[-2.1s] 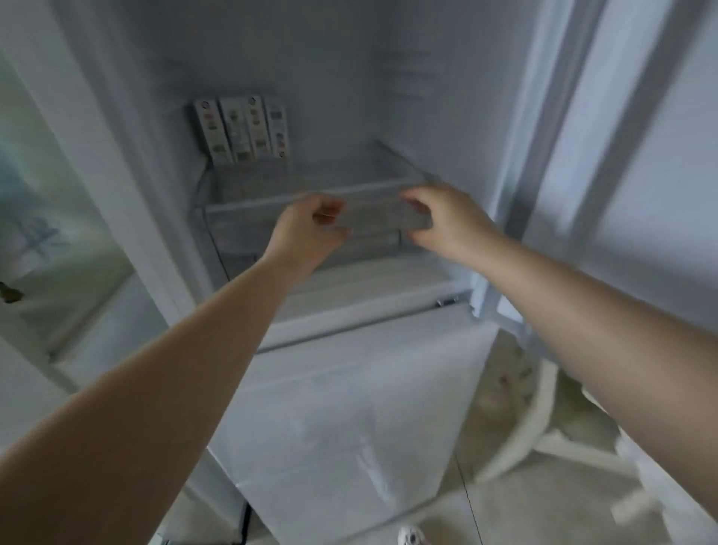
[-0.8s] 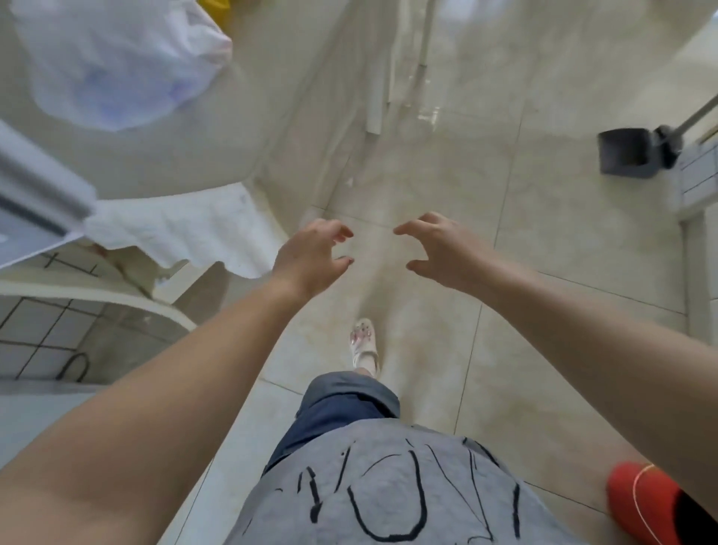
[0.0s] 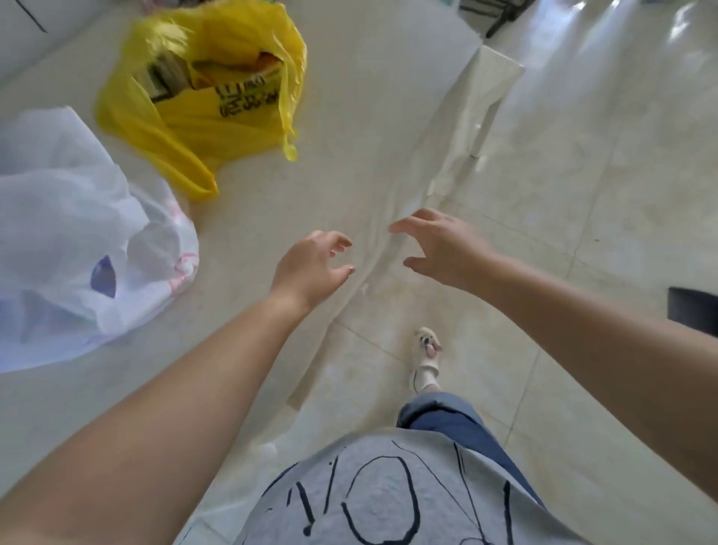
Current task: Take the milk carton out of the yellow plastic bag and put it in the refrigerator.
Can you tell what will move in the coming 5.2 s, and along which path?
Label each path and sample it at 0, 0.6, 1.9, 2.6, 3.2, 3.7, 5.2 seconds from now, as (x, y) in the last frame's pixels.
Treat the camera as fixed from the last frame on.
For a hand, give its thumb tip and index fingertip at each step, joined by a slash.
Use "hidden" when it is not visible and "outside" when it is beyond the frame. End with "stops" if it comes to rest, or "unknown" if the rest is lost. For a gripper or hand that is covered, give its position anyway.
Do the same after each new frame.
yellow plastic bag: (204, 92) (204, 92) (233, 106) (238, 115) (233, 95) stops
small white milk carton: hidden hidden (171, 63) (171, 63) (161, 52) (162, 58) (137, 8)
small white milk carton: hidden hidden hidden (206, 51) (192, 60) (202, 73) outside
left hand: (351, 268)/(348, 247) (270, 97)/(255, 86) (163, 22)/(157, 23) (120, 16)/(136, 61) (171, 26)/(128, 20) (173, 42)/(128, 24) outside
right hand: (406, 259)/(390, 224) (297, 77)/(269, 59) (228, 9)/(214, 5) (236, 15)/(221, 17) (193, 25)/(177, 33) (199, 57)/(204, 42) outside

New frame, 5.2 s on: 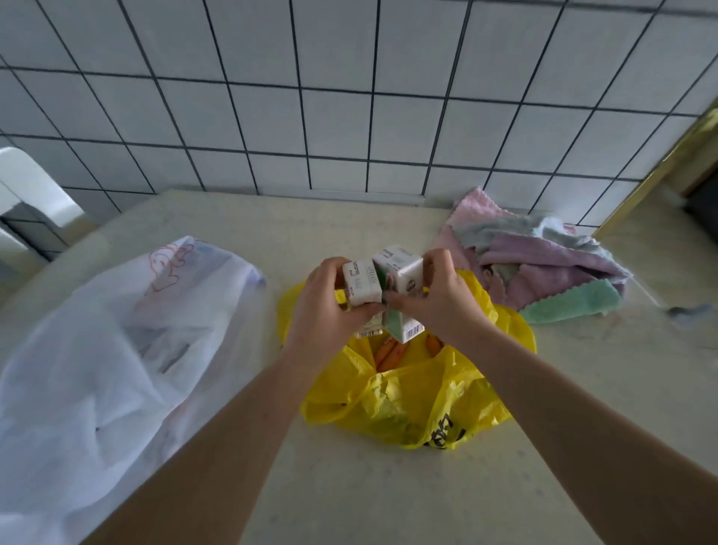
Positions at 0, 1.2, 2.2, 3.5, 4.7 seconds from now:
small white milk carton: (363, 296) hidden hidden outside outside
small white milk carton: (402, 292) hidden hidden outside outside

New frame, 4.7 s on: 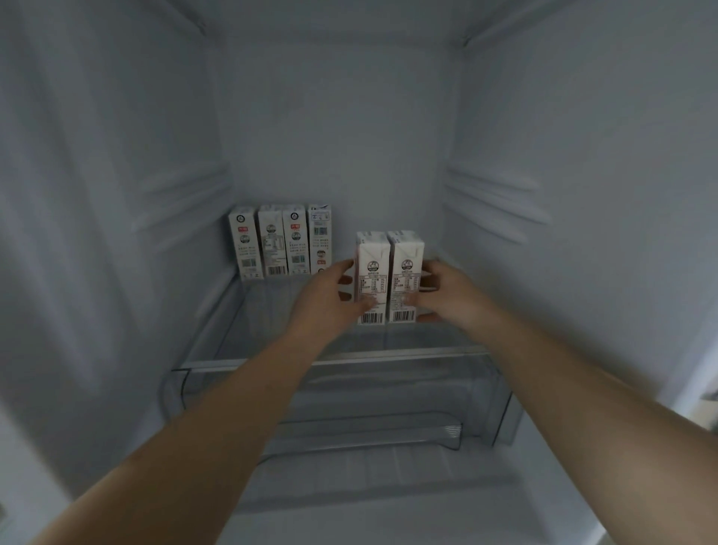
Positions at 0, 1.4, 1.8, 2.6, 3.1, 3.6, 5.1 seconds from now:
small white milk carton: (372, 278) (345, 246) (344, 242) (342, 240) (342, 240) (342, 240) hidden
small white milk carton: (405, 276) (369, 245) (366, 242) (365, 240) (365, 240) (365, 240) hidden
left hand: (378, 303)/(361, 259) (341, 260)/(331, 254) (341, 255)/(331, 254) (340, 267)/(328, 252) (333, 358)/(327, 327) outside unknown
right hand: (402, 299)/(403, 267) (371, 262)/(371, 235) (370, 259)/(367, 233) (380, 265)/(376, 241) (391, 351)/(378, 306) outside unknown

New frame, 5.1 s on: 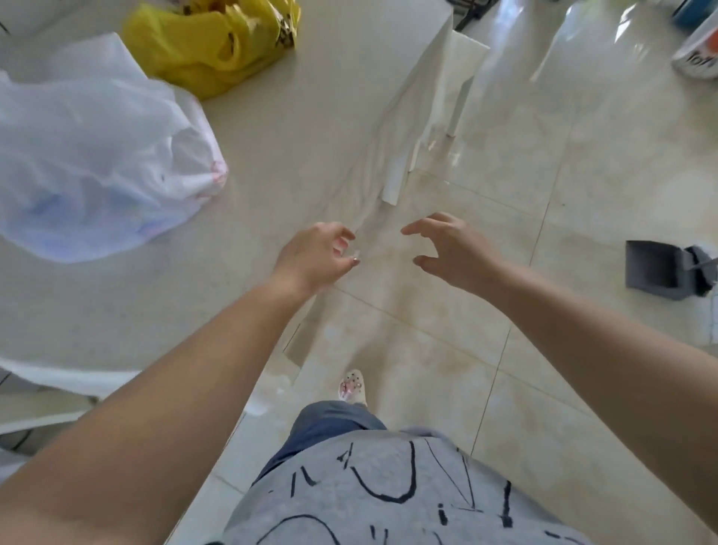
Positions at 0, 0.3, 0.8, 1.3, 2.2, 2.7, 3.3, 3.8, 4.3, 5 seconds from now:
yellow plastic bag: (211, 43) (211, 43) (211, 43) (211, 43) (236, 37) (236, 38) (242, 49) (236, 30) stops
small white milk carton: hidden hidden hidden (160, 21) (160, 21) (160, 21) (160, 21) (173, 34) (175, 51) outside
small white milk carton: hidden hidden (189, 12) (189, 12) (182, 18) (184, 39) (185, 45) (191, 33) (188, 20) outside
left hand: (356, 259)/(353, 241) (341, 152)/(334, 140) (285, 62)/(270, 59) (228, 11)/(212, 5) (167, 26)/(167, 26) (141, 39)/(152, 44) (171, 58)/(159, 62) (181, 43)/(168, 31) (191, 53)/(161, 54) outside
right hand: (415, 260)/(403, 232) (391, 155)/(376, 133) (322, 44)/(301, 35) outside (190, 25)/(167, 19) (196, 34)/(168, 33) (194, 46)/(161, 43) (207, 41)/(175, 32) (213, 36)/(183, 25) outside

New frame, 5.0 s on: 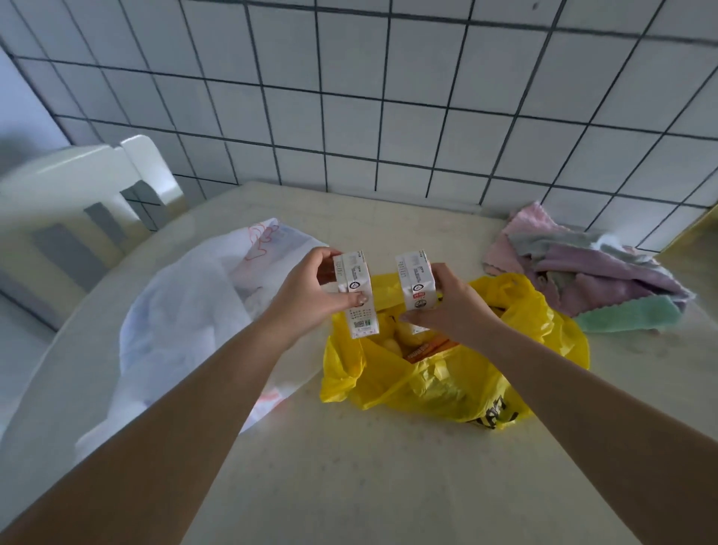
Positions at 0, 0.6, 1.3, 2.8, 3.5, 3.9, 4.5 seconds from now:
small white milk carton: (357, 294) outside outside outside outside outside outside
small white milk carton: (417, 290) (250, 462) outside outside outside outside outside
left hand: (367, 297)/(347, 259) outside/(111, 512) outside outside outside outside outside
right hand: (396, 317)/(415, 268) (233, 517)/(243, 435) outside outside outside outside outside

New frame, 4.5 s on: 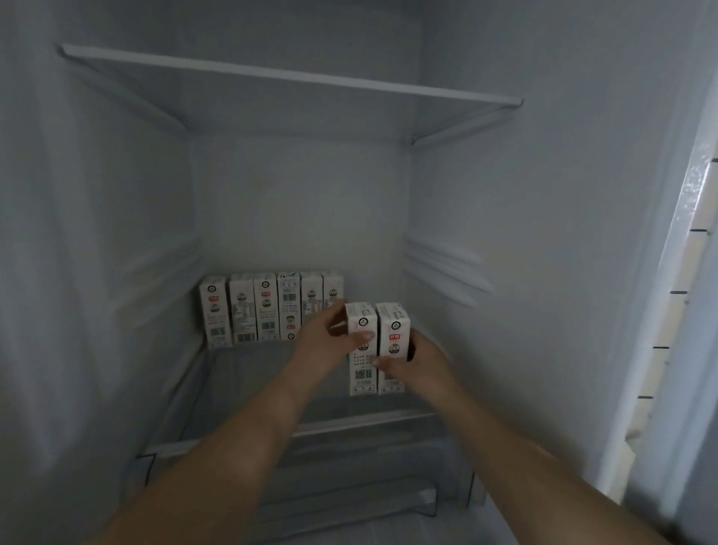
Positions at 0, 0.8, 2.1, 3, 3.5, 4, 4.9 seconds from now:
small white milk carton: (361, 348) (364, 343) (354, 304) (352, 301) (352, 301) (352, 301) hidden
small white milk carton: (393, 347) (393, 342) (376, 303) (372, 300) (372, 300) (372, 300) hidden
left hand: (372, 336)/(357, 303) (361, 363)/(351, 326) (351, 319)/(344, 316) (350, 315)/(336, 305) (331, 356)/(321, 338) outside unknown
right hand: (370, 359)/(378, 336) (390, 366)/(393, 337) (379, 322)/(379, 305) (373, 324)/(389, 298) (377, 348)/(388, 320) outside unknown

